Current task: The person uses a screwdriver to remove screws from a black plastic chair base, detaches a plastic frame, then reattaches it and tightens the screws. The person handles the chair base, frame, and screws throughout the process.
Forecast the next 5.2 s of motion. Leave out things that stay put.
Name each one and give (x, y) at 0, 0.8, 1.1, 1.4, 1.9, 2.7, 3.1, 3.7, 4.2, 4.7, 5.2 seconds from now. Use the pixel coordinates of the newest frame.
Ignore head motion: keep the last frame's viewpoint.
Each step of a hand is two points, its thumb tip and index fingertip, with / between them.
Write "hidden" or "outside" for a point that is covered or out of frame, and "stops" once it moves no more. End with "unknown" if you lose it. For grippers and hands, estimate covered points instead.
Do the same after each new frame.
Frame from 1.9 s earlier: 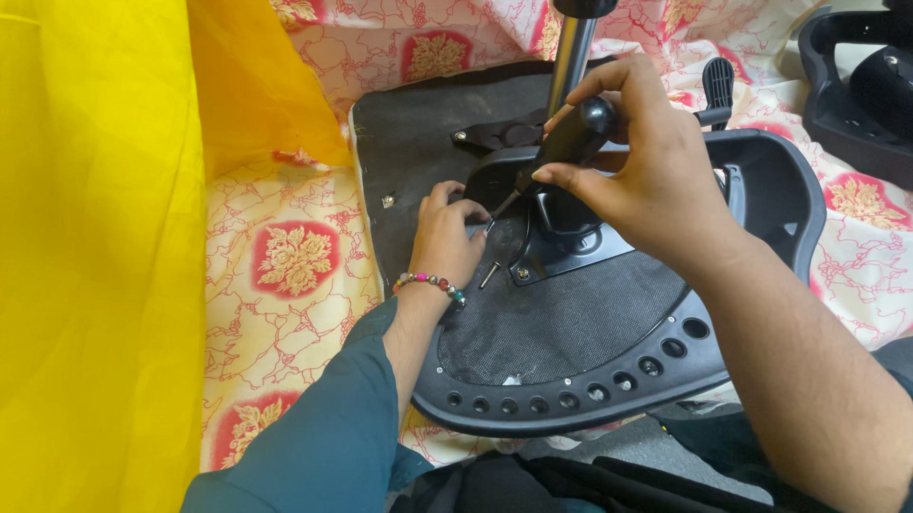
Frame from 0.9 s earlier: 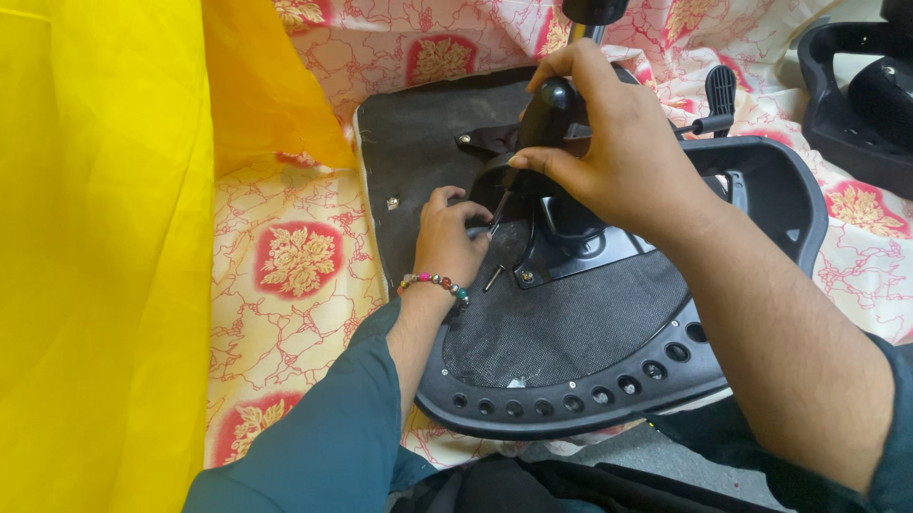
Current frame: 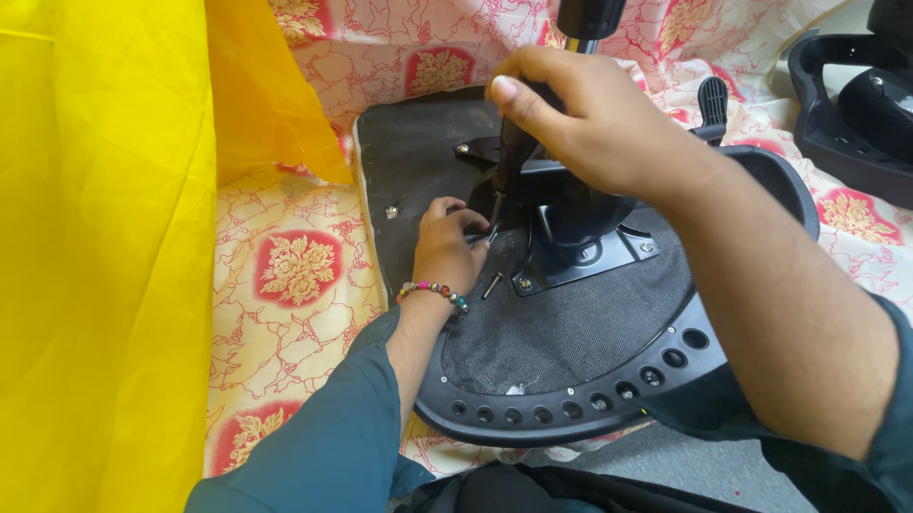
black-handled screwdriver: (512, 154) (538, 170) (519, 153) (514, 177) (511, 165) (517, 153) (518, 168) (524, 159) (530, 158) (511, 138) (554, 142)
black plastic chair frame with a row of holes: (615, 295) (615, 295) (615, 295) (615, 295) (615, 295) (615, 295) (615, 295) (600, 300) stops
left hand: (485, 242)/(483, 229) (485, 245)/(488, 227) (487, 247)/(484, 234) (492, 253)/(482, 235) (487, 253)/(480, 234) (481, 250)/(481, 225) (479, 251)/(478, 223) (500, 251)/(464, 228) (496, 250)/(478, 224) (483, 240)/(490, 227) (482, 237)/(489, 226)
right hand: (501, 92)/(505, 104) (520, 101)/(558, 87) (516, 149)/(514, 106) (495, 133)/(514, 130) (489, 144)/(513, 94) (503, 130)/(534, 112) (507, 166)/(518, 145) (503, 129)/(545, 131) (522, 125)/(559, 128) (510, 126)/(520, 97) (573, 98)/(584, 88)

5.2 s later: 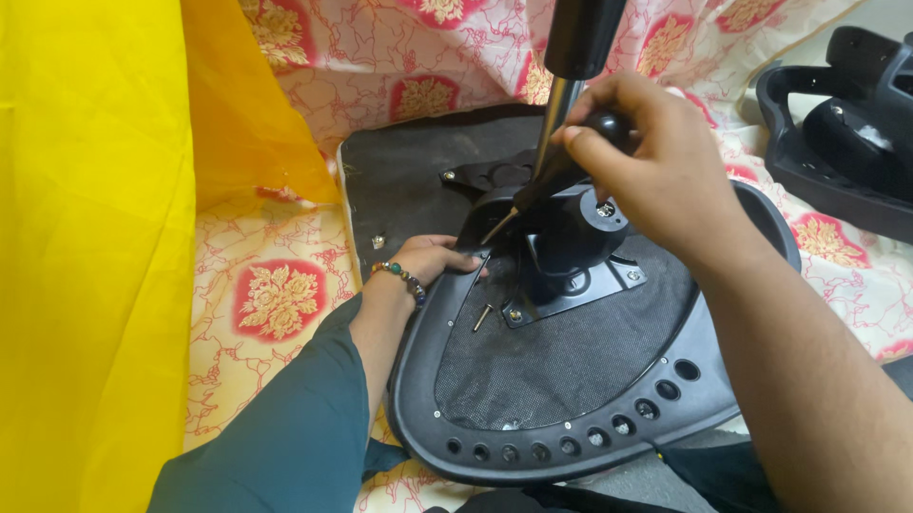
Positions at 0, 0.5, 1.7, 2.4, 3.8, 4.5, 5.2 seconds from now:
black-handled screwdriver: (553, 175) (605, 289) (571, 325) stops
small silver screw: (482, 252) (482, 252) (481, 264) (485, 257) (513, 240) (625, 180) (609, 192)
right hand: (570, 130)/(580, 120) (685, 262)/(657, 262) (477, 240)/(493, 240) (482, 257)/(496, 255) (504, 233)/(510, 233) (629, 186)/(629, 177) (613, 198)/(615, 185)

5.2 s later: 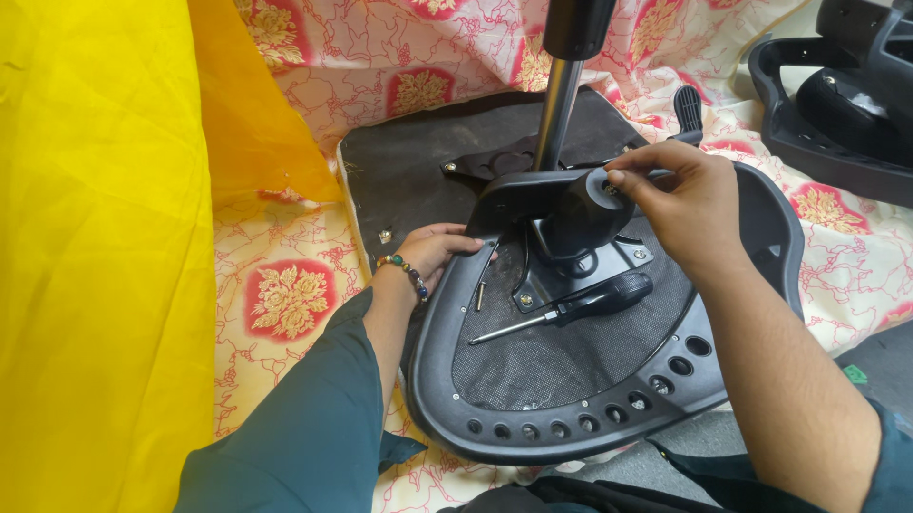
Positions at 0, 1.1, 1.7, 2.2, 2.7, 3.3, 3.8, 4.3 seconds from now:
black-handled screwdriver: (573, 308) (573, 308) (577, 316) (583, 312) (622, 281) (605, 274) (623, 263) (582, 262)
long metal bolt: (479, 295) (479, 295) (479, 295) (479, 295) (479, 295) (492, 308) (507, 321) (507, 321)
left hand: (478, 244)/(480, 231) (475, 239)/(475, 230) (399, 261)/(393, 254) (453, 304)/(415, 302) (443, 289)/(417, 295) (460, 294)/(468, 300) stops
right hand: (614, 179)/(615, 166) (676, 215)/(663, 207) (610, 322)/(600, 286) (616, 320)/(615, 283) (634, 274)/(636, 241) (627, 255)/(653, 225) (648, 252)/(682, 235) (598, 250)/(628, 209)

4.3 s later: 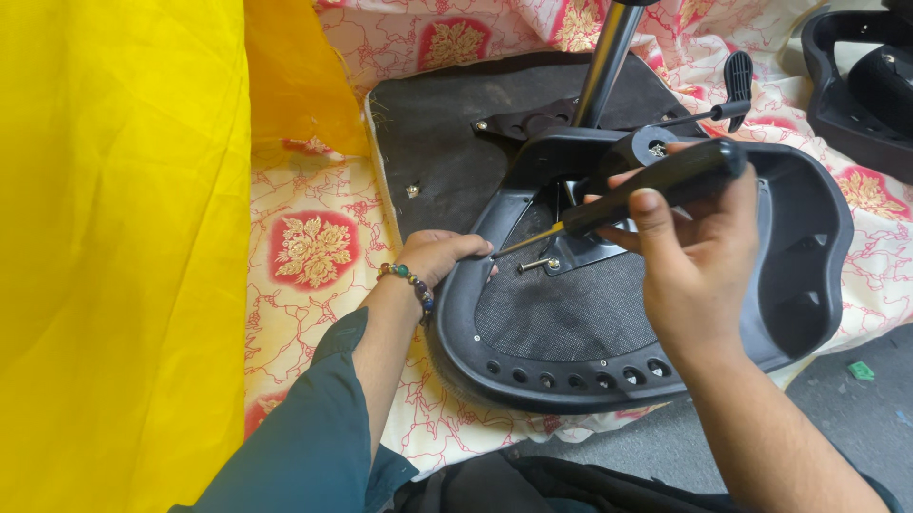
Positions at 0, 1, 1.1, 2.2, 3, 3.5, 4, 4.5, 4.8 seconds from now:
black-handled screwdriver: (628, 200) (550, 166) (538, 161) (514, 202) (516, 193) (521, 178) (529, 173) (534, 161) (542, 169)
right hand: (642, 193)/(677, 154) (555, 146)/(599, 76) (531, 147)/(573, 83) (549, 197)/(533, 202) (513, 165)/(528, 129) (517, 144)/(545, 130) (536, 167)/(522, 144) (501, 78)/(517, 69) (517, 116)/(531, 86)

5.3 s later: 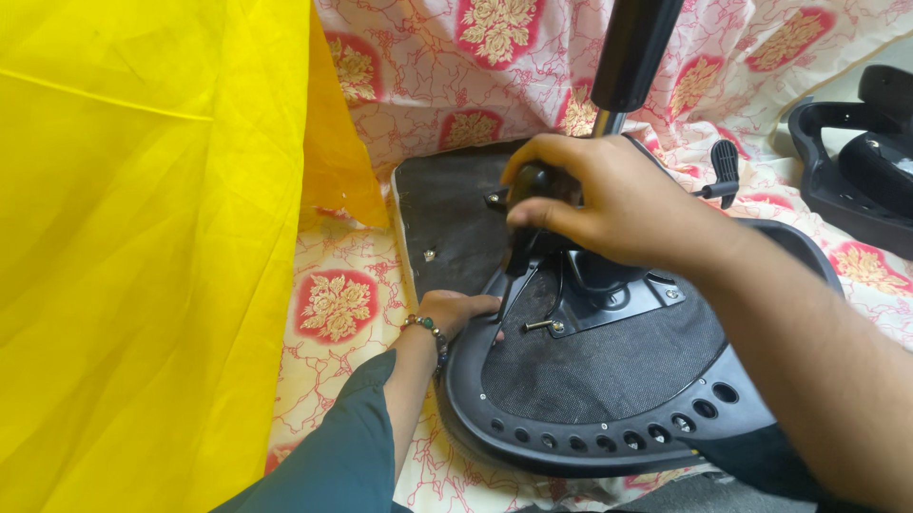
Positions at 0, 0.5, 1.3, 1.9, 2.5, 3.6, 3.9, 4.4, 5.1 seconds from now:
black-handled screwdriver: (522, 245) (557, 255) (559, 268) (580, 294) (581, 271) (570, 251) (569, 254) (574, 255) (616, 253)
right hand: (509, 218)/(503, 170) (560, 211)/(559, 198) (584, 227)/(573, 182) (619, 252)/(603, 247) (588, 234)/(578, 196) (568, 173)/(590, 155) (590, 228)/(567, 181) (587, 217)/(579, 183) (671, 177)/(669, 158)

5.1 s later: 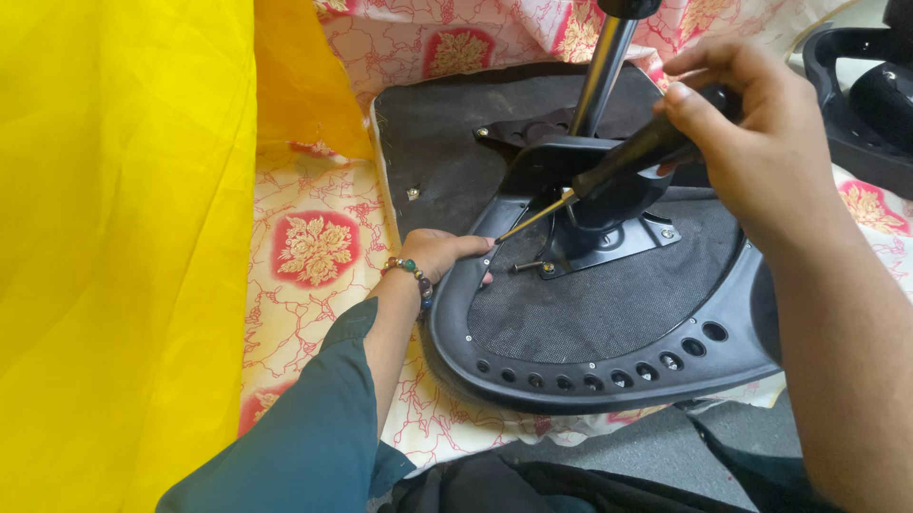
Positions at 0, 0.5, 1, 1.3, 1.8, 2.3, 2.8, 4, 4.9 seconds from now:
black-handled screwdriver: (621, 162) (603, 273) (588, 287) stops
small silver screw: (485, 261) (485, 261) (485, 261) (485, 261) (484, 264) (486, 264) (511, 227) (646, 149) (648, 153)
right hand: (678, 97)/(676, 76) (669, 232)/(656, 240) (588, 307)/(589, 247) (520, 276)/(523, 252) (487, 269)/(492, 257) (488, 268)/(502, 267) (512, 230)/(519, 225) (644, 151)/(657, 147) (650, 155)/(657, 142)

